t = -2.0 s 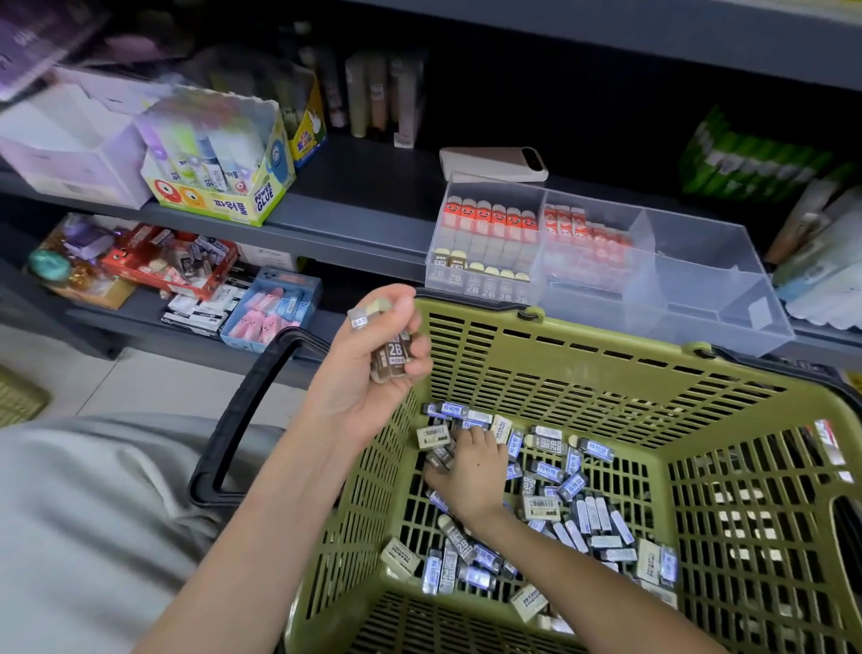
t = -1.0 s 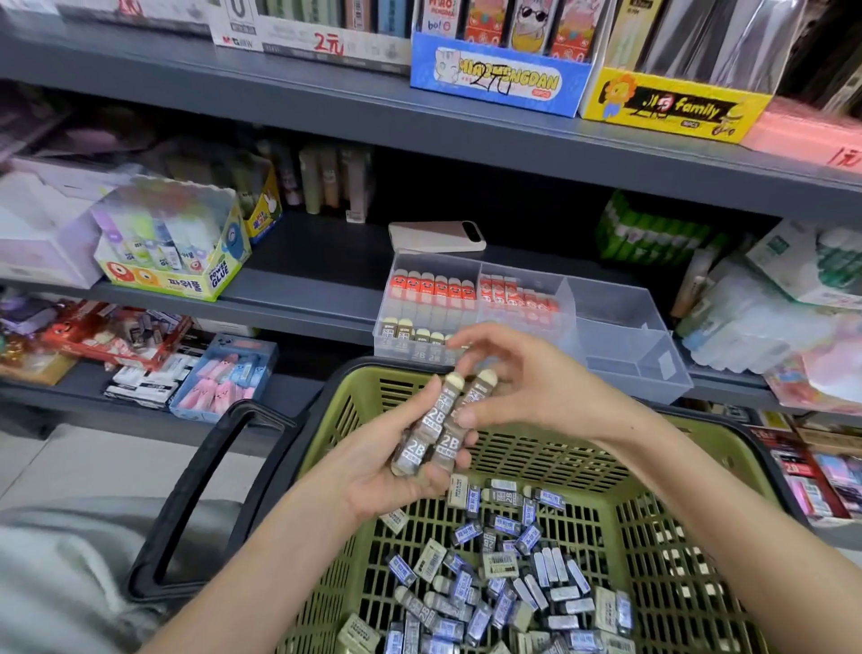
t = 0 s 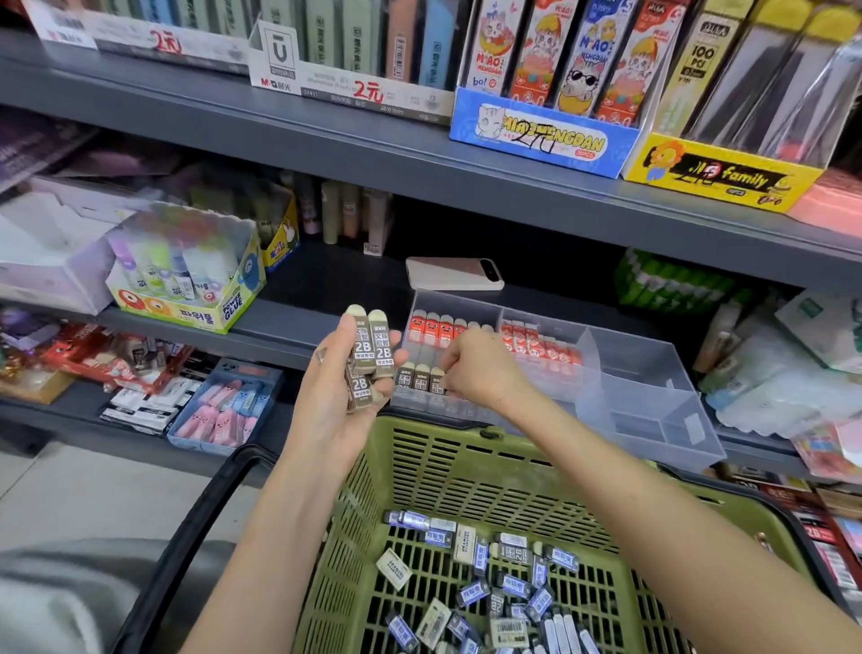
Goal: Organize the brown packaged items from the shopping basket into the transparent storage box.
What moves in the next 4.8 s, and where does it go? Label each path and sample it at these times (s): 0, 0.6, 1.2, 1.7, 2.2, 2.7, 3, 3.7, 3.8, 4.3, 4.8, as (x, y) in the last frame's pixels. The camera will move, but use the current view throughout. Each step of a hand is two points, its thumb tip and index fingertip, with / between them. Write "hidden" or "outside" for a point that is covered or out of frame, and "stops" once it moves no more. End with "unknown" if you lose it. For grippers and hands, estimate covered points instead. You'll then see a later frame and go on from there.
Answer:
brown 2B eraser: (467, 366) (452, 391) hidden hidden hidden hidden hidden hidden hidden hidden hidden
brown 2B eraser: (361, 340) (453, 331) hidden hidden hidden hidden hidden hidden hidden hidden hidden
brown 2B eraser: (381, 344) (378, 351) (386, 347) (416, 380) (470, 389) stops
brown 2B eraser: (360, 387) (367, 398) (367, 398) (385, 415) (372, 398) (380, 386) (398, 398) (484, 388) stops
brown 2B eraser: hidden hidden hidden hidden hidden hidden hidden (384, 392) (387, 393) (383, 391) (386, 374)
left hand: (353, 319)/(381, 321) (374, 329)/(390, 338) (378, 337)/(384, 341) (420, 345)/(418, 363) (386, 340)/(399, 352) (387, 356)/(410, 339) (408, 354)/(428, 350) (387, 349)/(399, 346) (395, 359)/(404, 344) (387, 345)/(394, 348) (382, 343)/(389, 339)
right hand: (455, 375)/(443, 378) (455, 315)/(455, 316) (454, 380)/(443, 366) (411, 346)/(406, 345) (455, 377)/(459, 369) (458, 369)/(457, 357) (407, 373)/(397, 359) (472, 368)/(477, 359) (473, 367)/(477, 361) (466, 347)/(463, 353) (378, 393)/(394, 392)

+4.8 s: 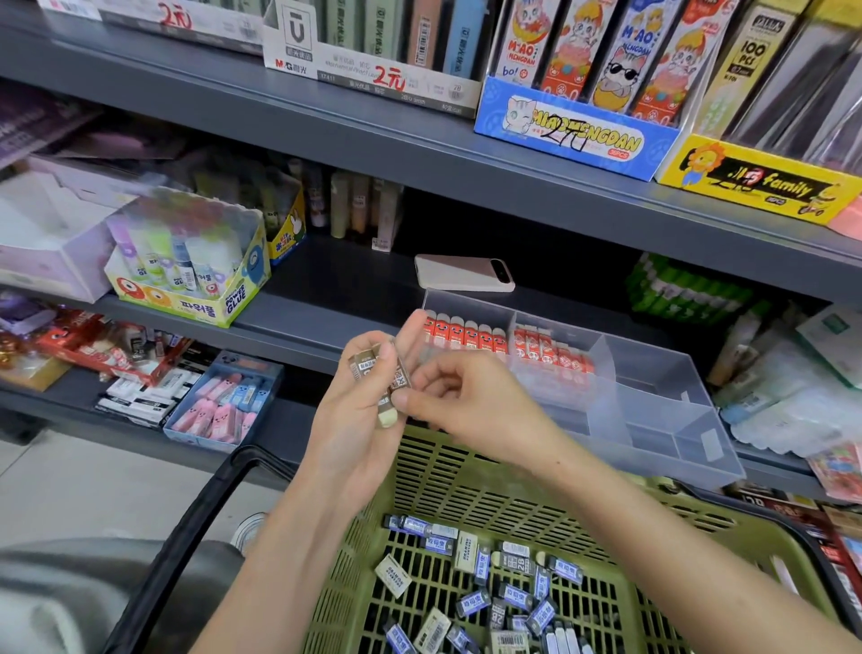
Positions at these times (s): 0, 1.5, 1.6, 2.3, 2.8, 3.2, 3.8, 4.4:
brown 2B eraser: (397, 379) hidden hidden (415, 373) stops
brown 2B eraser: (385, 409) (394, 370) (413, 369) (454, 363) (432, 375) stops
left hand: (394, 346)/(401, 342) (428, 370)/(410, 348) (424, 369)/(399, 340) (413, 381)/(408, 349) (413, 388)/(412, 350) (414, 388)/(415, 351) (402, 425)/(404, 386) (420, 573)/(433, 544)
right hand: (388, 399)/(404, 398) (416, 357)/(418, 359) (431, 370)/(425, 365) (438, 378)/(453, 346) (444, 359)/(445, 341) (427, 375)/(426, 353) (464, 526)/(463, 525) outside/(524, 640)

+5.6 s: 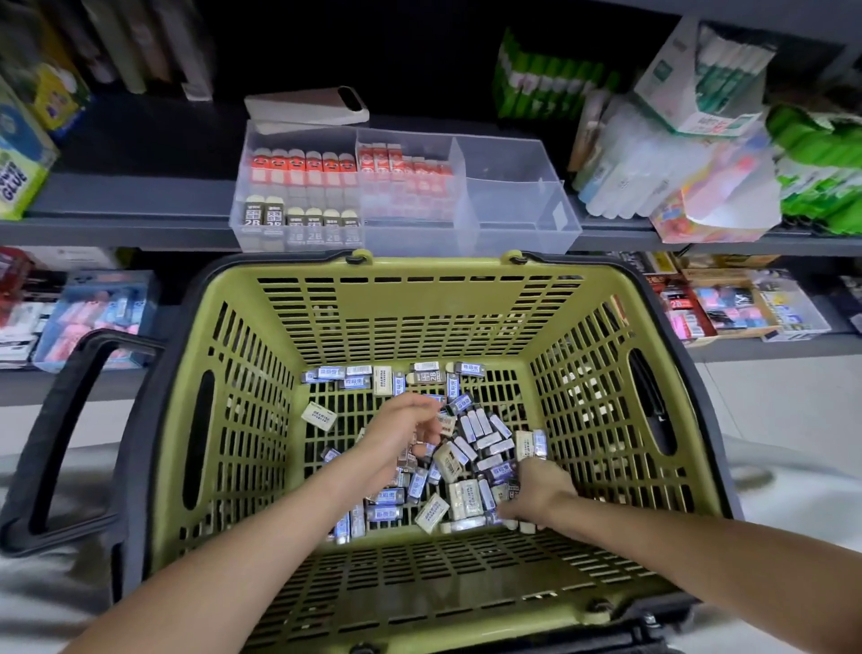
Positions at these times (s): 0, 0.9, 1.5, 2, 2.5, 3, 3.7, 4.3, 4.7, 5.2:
brown 2B eraser: hidden hidden hidden hidden hidden hidden hidden hidden (363, 438) (340, 257)
brown 2B eraser: hidden hidden hidden hidden hidden (339, 535) (339, 535) (359, 517) (366, 455) (324, 278)
brown 2B eraser: hidden hidden hidden hidden hidden hidden (305, 311) (302, 304) (316, 325) (330, 324)
brown 2B eraser: hidden hidden hidden hidden hidden hidden (288, 321) (288, 320) (302, 340) (310, 334)
brown 2B eraser: hidden (373, 383) (312, 341) (253, 342) (263, 350) (304, 368) (272, 344) (273, 339) (287, 356) (292, 359)
brown 2B eraser: hidden hidden (338, 349) (286, 345) (293, 348) (275, 353) (248, 362) (250, 359) (273, 376) (270, 377)
left hand: (437, 411)/(444, 409) (397, 350)/(414, 364) (322, 269)/(363, 312) (282, 260)/(314, 300) (311, 280)/(318, 310) (350, 319)/(345, 340) (295, 277)/(314, 295) (294, 277)/(316, 295) (319, 300)/(329, 308) (343, 287)/(355, 278)
right hand: (495, 510)/(519, 496) (389, 390)/(385, 371) (421, 459)/(423, 446) (377, 499)/(388, 461) (390, 503)/(385, 472) (377, 423)/(379, 412) (355, 513)/(341, 471) (371, 510)/(357, 490) (368, 449)/(380, 453) (347, 286)/(340, 302)

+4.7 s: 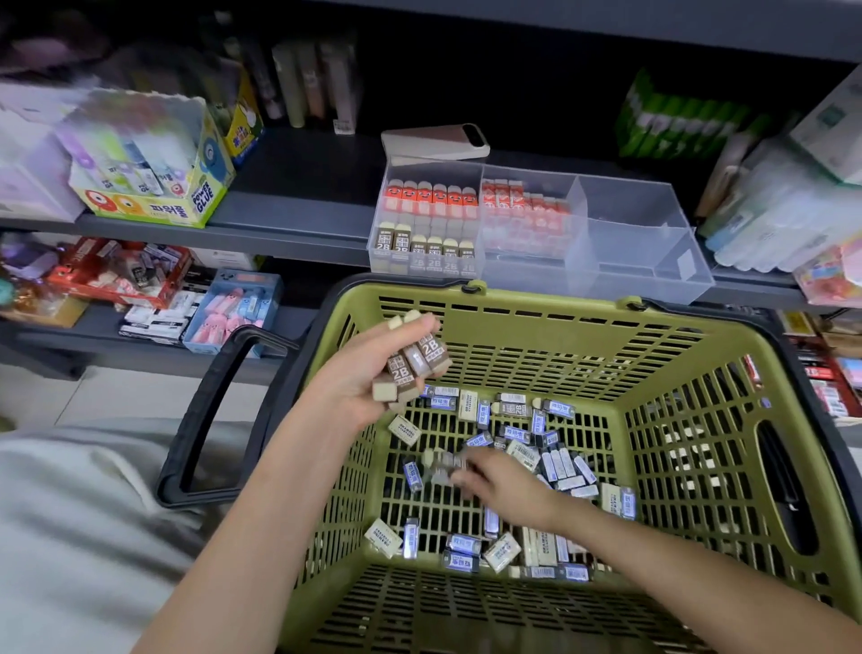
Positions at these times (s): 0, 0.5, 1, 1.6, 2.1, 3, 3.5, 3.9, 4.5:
brown 2B eraser: (446, 460) (467, 290) (474, 224) (442, 192) (417, 237) (414, 230) stops
brown 2B eraser: (448, 477) (458, 310) (369, 210) (331, 194) (335, 197) (341, 197) (446, 210) (437, 235) hidden
brown 2B eraser: (430, 347) (450, 353) (374, 264) (345, 241) (346, 243) (352, 243) (364, 248) (363, 250) (370, 250)
brown 2B eraser: (400, 372) (414, 378) (358, 294) (336, 274) (339, 278) (343, 275) (349, 280) (348, 281) (356, 279)
brown 2B eraser: (385, 388) (393, 392) (342, 317) (325, 298) (327, 301) (327, 298) (337, 302) (335, 303) (348, 302)
left hand: (438, 325)/(440, 332) (470, 318)/(477, 309) (368, 222)/(373, 229) (328, 204)/(342, 215) (332, 205)/(346, 216) (341, 203)/(354, 211) (353, 211)/(363, 199) (352, 215)/(363, 201) (354, 206)/(365, 218)
right hand: (450, 472)/(459, 477) (468, 315)/(458, 329) (474, 232)/(464, 210) (425, 209)/(418, 192) (420, 229)/(425, 222) (368, 190)/(373, 222) (464, 206)/(456, 204) (450, 231)/(433, 223) (354, 214)/(363, 216)

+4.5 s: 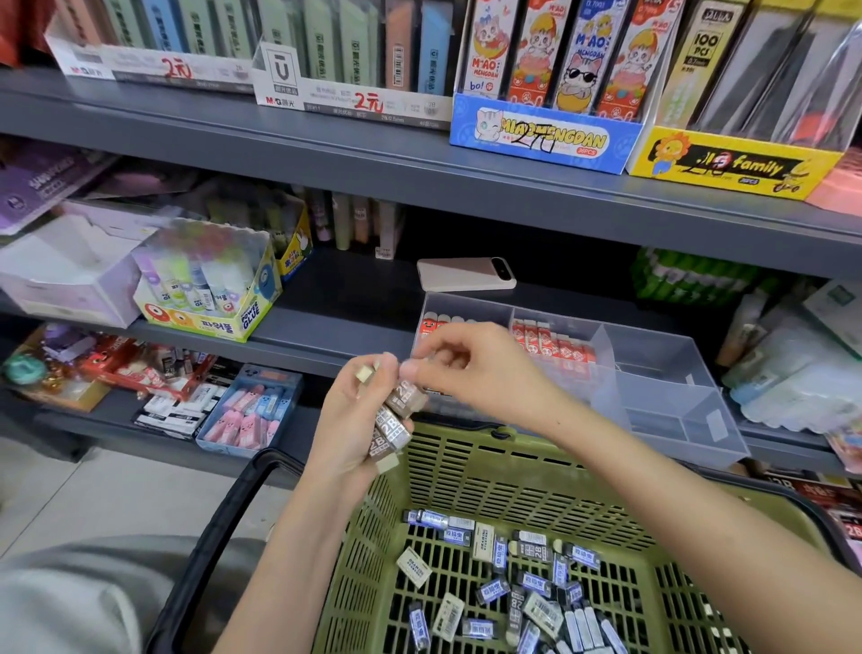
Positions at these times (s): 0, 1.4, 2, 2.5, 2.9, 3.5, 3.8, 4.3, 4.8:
brown 2B eraser: (407, 395) hidden (484, 386) stops
brown 2B eraser: hidden (424, 390) (508, 365) (500, 390) hidden hidden hidden hidden (500, 388)
brown 2B eraser: (392, 427) (402, 434) (400, 429) (396, 426) (385, 412) (448, 351) (423, 368) stops
brown 2B eraser: (381, 452) (392, 459) (390, 458) (385, 454) (385, 441) (382, 454) (385, 458) (381, 449) (389, 422)
left hand: (400, 360)/(405, 364) (412, 369)/(416, 374) (395, 357)/(403, 385) (390, 355)/(400, 385) (349, 346)/(379, 371) (333, 349)/(377, 378) (354, 348)/(391, 368) (335, 346)/(379, 370) (344, 335)/(383, 346)
right hand: (398, 366)/(405, 364) (421, 369)/(410, 374) (495, 348)/(507, 331) (482, 365)/(490, 362) (392, 409)/(417, 439) (449, 362)/(470, 398) (424, 361)/(455, 396) (424, 366)/(431, 391) (392, 433)/(398, 440)

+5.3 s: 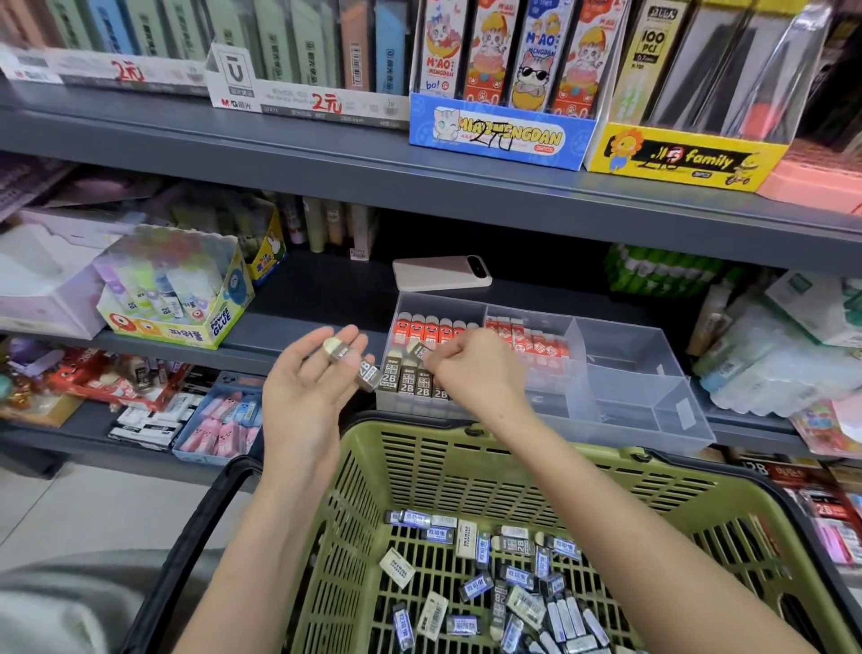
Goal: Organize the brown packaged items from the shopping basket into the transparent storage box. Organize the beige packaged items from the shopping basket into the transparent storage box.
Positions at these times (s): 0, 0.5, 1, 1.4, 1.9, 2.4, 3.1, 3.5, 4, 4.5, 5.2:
brown 2B eraser: (420, 352) (408, 372) hidden hidden hidden (406, 369) stops
brown 2B eraser: (353, 363) (357, 358) (403, 355) (430, 368) stops
brown eraser with barcode: hidden hidden hidden hidden (525, 605) (530, 609) (501, 591) outside (472, 650) hidden hidden
left hand: (353, 353)/(334, 329) (357, 348)/(342, 319) (403, 343)/(408, 317) (400, 367)/(411, 352) (396, 375)/(406, 360) (438, 474)/(445, 468) (507, 585)/(510, 584) (511, 641)/(498, 645) (490, 609)/(484, 610) (494, 601)/outside (531, 620)/outside
right hand: (430, 350)/(431, 381) (415, 363)/(429, 384) (395, 369)/(395, 338) (423, 355)/(437, 340) (420, 356)/(427, 341) (519, 602)/(526, 570) (522, 648)/(530, 631) outside outside outside (562, 628)/(543, 590)

